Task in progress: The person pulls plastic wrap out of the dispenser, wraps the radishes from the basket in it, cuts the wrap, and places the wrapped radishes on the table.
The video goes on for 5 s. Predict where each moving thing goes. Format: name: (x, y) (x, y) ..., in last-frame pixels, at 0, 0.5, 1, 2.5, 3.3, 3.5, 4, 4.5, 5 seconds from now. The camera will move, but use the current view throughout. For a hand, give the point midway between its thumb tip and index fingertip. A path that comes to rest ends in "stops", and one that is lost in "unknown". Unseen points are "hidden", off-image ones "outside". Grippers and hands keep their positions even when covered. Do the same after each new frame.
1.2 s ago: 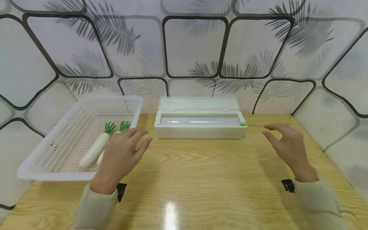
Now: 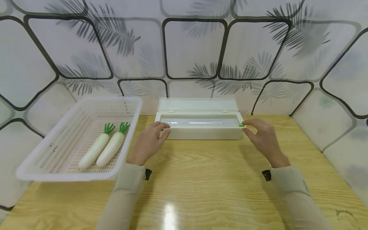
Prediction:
left hand: (170, 130) (171, 125) (170, 122) (168, 121) (167, 117) (167, 118) (171, 116) (169, 114) (168, 114)
right hand: (243, 126) (238, 125) (235, 124) (233, 121) (229, 122) (231, 121) (232, 116) (232, 119) (233, 116)

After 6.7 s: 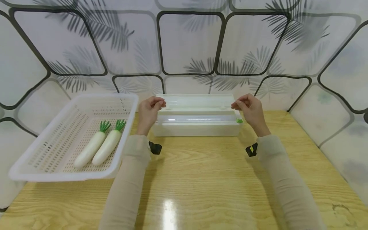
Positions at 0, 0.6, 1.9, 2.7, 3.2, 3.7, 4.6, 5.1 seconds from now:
clear plastic wrap: (198, 111) (199, 108) (200, 100) (201, 97) (201, 96) (201, 98) (202, 103) (203, 118)
left hand: (164, 101) (162, 94) (156, 79) (153, 72) (151, 66) (150, 70) (147, 78) (145, 109)
right hand: (236, 101) (240, 95) (251, 81) (261, 74) (269, 70) (270, 74) (281, 82) (286, 113)

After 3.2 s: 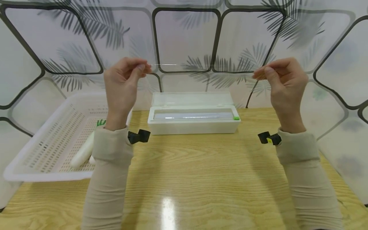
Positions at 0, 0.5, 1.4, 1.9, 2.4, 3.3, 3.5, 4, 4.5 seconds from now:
clear plastic wrap: (198, 93) (197, 96) (199, 100) (199, 115) (199, 136) (197, 153) (197, 156) (197, 158) (197, 160)
left hand: (147, 64) (145, 68) (142, 75) (141, 107) (145, 152) (154, 192) (155, 197) (158, 202) (158, 203)
right hand: (264, 67) (266, 71) (277, 79) (281, 109) (271, 145) (245, 182) (244, 184) (240, 194) (238, 200)

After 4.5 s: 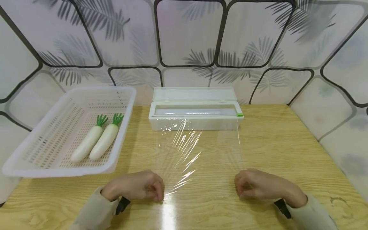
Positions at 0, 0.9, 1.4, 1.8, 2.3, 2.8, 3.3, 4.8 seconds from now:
left hand: (159, 201) (158, 201) (155, 201) (162, 184) (146, 151) (125, 131) (112, 119) (107, 126)
right hand: (241, 198) (245, 198) (241, 194) (232, 177) (218, 156) (204, 145) (187, 141) (154, 138)

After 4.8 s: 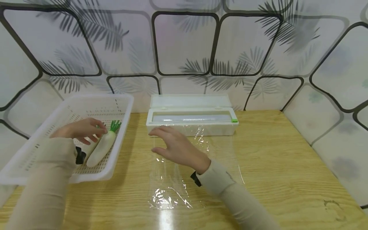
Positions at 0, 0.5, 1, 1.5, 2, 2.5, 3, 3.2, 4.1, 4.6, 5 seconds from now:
white radish with green top: (102, 148) (102, 148) (103, 145) (104, 142) (97, 129) (104, 116) (110, 112) (118, 117) (141, 126) (155, 136) (160, 141)
right hand: (151, 143) (150, 141) (150, 140) (154, 139) (160, 139) (165, 138) (167, 136) (167, 136) (175, 127) (176, 129) (180, 137)

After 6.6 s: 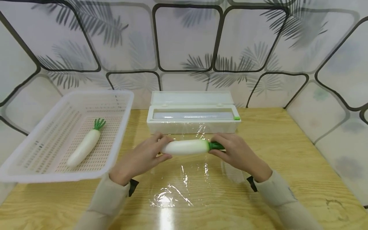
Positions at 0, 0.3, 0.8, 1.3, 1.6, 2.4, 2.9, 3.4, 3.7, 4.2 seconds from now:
white radish with green top: (187, 147) (191, 151) (196, 155) (198, 157) (198, 159) (197, 165) stops
left hand: (173, 150) (176, 152) (180, 155) (182, 159) (182, 161) (180, 166) (180, 166) (179, 165) (178, 166) (174, 164)
right hand: (210, 149) (212, 154) (217, 158) (219, 160) (219, 163) (218, 167) (219, 165) (219, 166) (219, 165) (229, 163)

